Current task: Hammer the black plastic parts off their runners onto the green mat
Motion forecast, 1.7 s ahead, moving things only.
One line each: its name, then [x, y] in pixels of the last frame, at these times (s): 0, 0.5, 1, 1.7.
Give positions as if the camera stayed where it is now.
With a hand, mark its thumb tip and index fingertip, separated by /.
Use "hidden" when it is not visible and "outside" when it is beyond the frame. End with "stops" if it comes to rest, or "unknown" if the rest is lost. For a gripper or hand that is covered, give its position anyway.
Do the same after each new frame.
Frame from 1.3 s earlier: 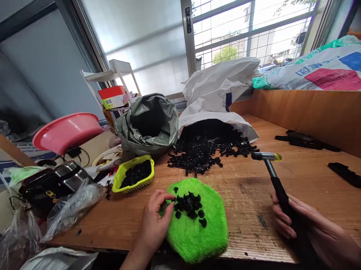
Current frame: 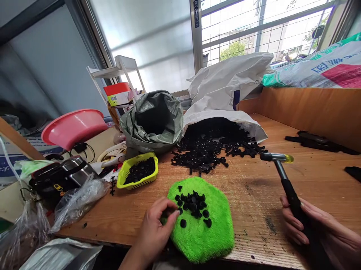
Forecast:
left hand: [177, 212]/[178, 214] [180, 186]/[179, 187] [185, 186]/[181, 189] [207, 168]/[218, 163]

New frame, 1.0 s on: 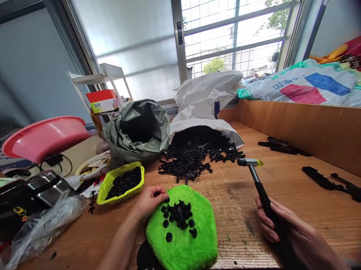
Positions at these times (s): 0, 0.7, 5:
left hand: [171, 196]/[167, 199] [193, 175]/[203, 170] [165, 190]/[162, 187]

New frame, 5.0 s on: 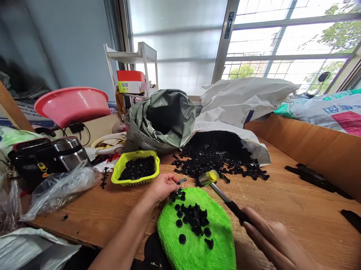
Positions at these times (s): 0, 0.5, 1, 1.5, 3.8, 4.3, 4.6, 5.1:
small mallet with yellow and black head: hidden [207, 201] [214, 201] [214, 203] hidden [212, 221] [213, 217] [202, 223]
black plastic runner with parts: [178, 188] [178, 190] [180, 188] [179, 189] [168, 203] stops
left hand: [182, 189]/[179, 185] [183, 190]/[180, 187] [182, 187]/[181, 186] [182, 189]/[180, 186] [180, 202]/[168, 192] stops

